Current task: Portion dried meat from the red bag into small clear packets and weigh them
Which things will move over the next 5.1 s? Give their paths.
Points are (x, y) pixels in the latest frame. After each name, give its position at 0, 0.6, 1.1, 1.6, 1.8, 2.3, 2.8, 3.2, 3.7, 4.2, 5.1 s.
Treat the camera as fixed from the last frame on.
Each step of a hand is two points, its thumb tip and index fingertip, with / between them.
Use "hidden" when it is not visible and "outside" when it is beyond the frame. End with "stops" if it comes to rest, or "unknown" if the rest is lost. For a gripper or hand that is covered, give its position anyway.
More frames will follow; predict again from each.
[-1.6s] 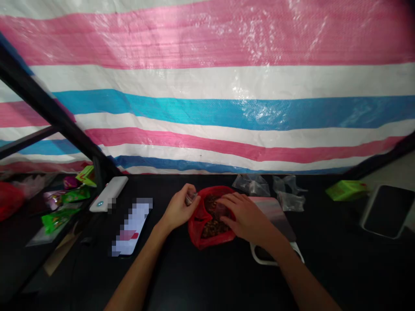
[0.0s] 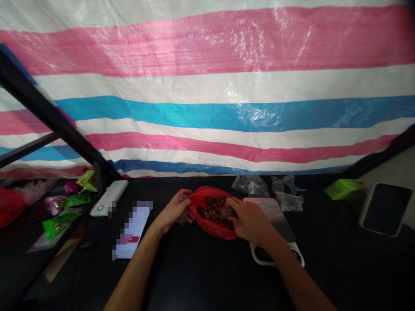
small clear packet: (184, 214) (188, 218) (192, 202) (206, 214) (205, 215) (196, 210) (205, 221) (203, 213) (200, 210) (207, 210) (206, 216)
small clear scoop cup: (226, 212) (217, 210) (218, 204) (211, 212) (210, 214) (223, 214) (223, 218) (219, 212) (222, 209) (217, 208) (212, 213)
left hand: (197, 198)/(194, 194) (203, 202)/(204, 197) (202, 202)/(195, 182) (215, 219)/(215, 195) (214, 221)/(214, 197) (205, 211)/(208, 200) (210, 232)/(215, 221) (209, 222)/(211, 214) (212, 215)/(209, 210) (214, 214)/(212, 206) (216, 218)/(217, 207)
right hand: (233, 218)/(226, 210) (223, 217)/(215, 207) (222, 210)/(218, 200) (216, 216)/(206, 208) (213, 220)/(208, 208) (231, 216)/(221, 210) (226, 224)/(219, 216) (225, 218)/(217, 209) (223, 216)/(216, 207) (219, 215)/(212, 202) (219, 216)/(206, 206)

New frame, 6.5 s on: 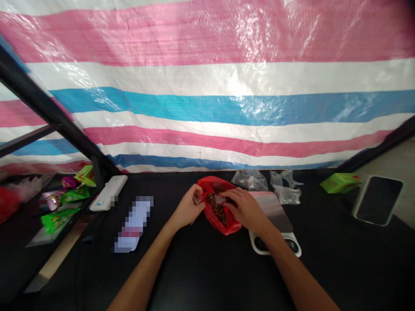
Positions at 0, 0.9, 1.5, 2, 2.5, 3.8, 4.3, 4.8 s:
small clear packet: (197, 198) (191, 192) (206, 204) (202, 200) (210, 207) (209, 201) (215, 211) (259, 201)
small clear scoop cup: (220, 199) (222, 198) (214, 200) (221, 191) (218, 210) (223, 198) stops
left hand: (202, 203)/(202, 197) (199, 189)/(197, 183) (216, 207)/(212, 189) (211, 199)/(205, 184) (212, 210)/(215, 194) (214, 202)/(214, 191) (220, 225)/(218, 194) (214, 211)/(214, 190)
right hand: (227, 203)/(220, 196) (225, 201)/(220, 195) (221, 204)/(213, 196) (226, 197)/(223, 189) (212, 220)/(210, 213) (228, 203)/(223, 196) (219, 212)/(216, 212) (259, 190)/(261, 195)

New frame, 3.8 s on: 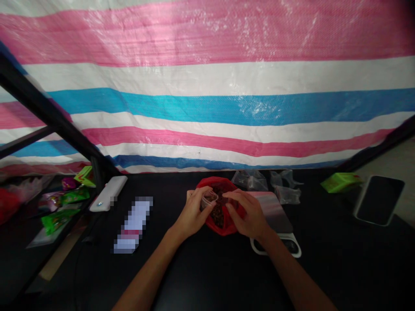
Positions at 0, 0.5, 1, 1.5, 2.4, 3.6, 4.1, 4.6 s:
red plastic bag of dried meat: (219, 206) (219, 206) (219, 206) (219, 207) (219, 216) (211, 220) (208, 222) (212, 224)
small clear packet: (208, 201) (214, 212) (258, 202) (264, 213) (264, 213) (222, 218) (232, 217) (265, 213)
left hand: (213, 203)/(213, 191) (219, 225)/(217, 194) (213, 211)/(213, 191) (207, 205)/(213, 202) (205, 204)/(211, 203) (199, 194)/(203, 189) stops
right hand: (227, 204)/(222, 197) (218, 212)/(215, 213) (259, 191)/(260, 195) (263, 188)/(261, 188) (285, 208)/(287, 205) (223, 223)/(217, 204) (228, 220)/(227, 205) (263, 211)/(267, 195)

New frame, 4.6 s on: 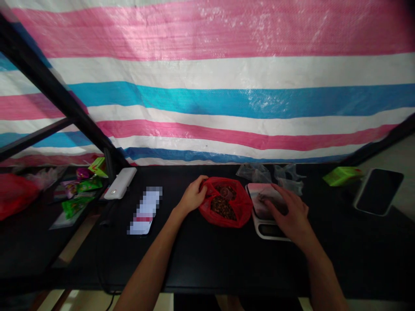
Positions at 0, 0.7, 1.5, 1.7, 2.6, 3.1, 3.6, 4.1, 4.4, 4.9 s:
small clear packet: (269, 202) (273, 205) (267, 202) (249, 188) (203, 182) (205, 184) (213, 193) (213, 192) (213, 193) (208, 188)
left hand: (207, 185)/(211, 181) (214, 192)/(216, 180) (214, 194)/(215, 177) (225, 202)/(223, 181) (211, 181)/(207, 181) (214, 185)/(208, 184) (220, 193)/(219, 188) (221, 193)/(218, 186) (223, 194)/(220, 189) (216, 186)/(210, 182)
right hand: (267, 200)/(271, 186) (295, 203)/(291, 202) (266, 198)/(267, 186) (251, 188)/(249, 183) (229, 197)/(223, 188) (225, 195)/(222, 189) (228, 193)/(218, 188) (228, 193)/(227, 180) (232, 194)/(224, 187) (228, 191)/(227, 180)

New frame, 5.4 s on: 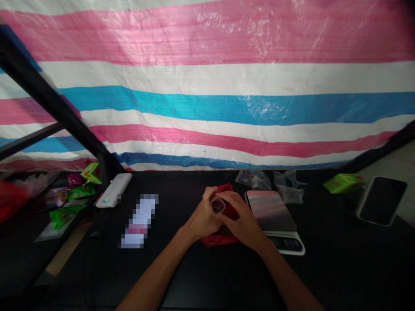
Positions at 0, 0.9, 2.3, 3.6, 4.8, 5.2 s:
small clear packet: (218, 206) (271, 206) (269, 205) (226, 209) (232, 210) (264, 204)
left hand: (224, 216)/(216, 189) (216, 203)/(215, 184) (218, 201)/(221, 194) (203, 198)/(203, 200) stops
right hand: (219, 213)/(216, 196) (278, 203)/(265, 186) (265, 207)/(263, 192) (226, 212)/(219, 199) (229, 215)/(222, 199) (269, 206)/(257, 194)

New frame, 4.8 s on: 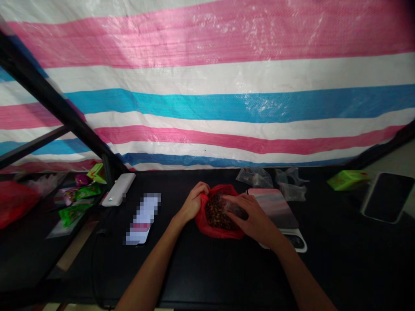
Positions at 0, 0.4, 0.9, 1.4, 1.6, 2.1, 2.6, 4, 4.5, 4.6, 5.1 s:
small clear packet: (233, 207) (265, 202) (270, 201) (269, 203) (268, 202) (268, 201) (230, 210) (271, 206) stops
right hand: (230, 213)/(223, 197) (270, 204)/(258, 191) (281, 199)/(269, 187) (276, 208)/(262, 189) (275, 209)/(261, 191) (266, 204)/(258, 190) (233, 217)/(220, 201) (202, 239)/(191, 230) (198, 248)/(189, 243) (196, 247)/(186, 242) (204, 240)/(193, 247)

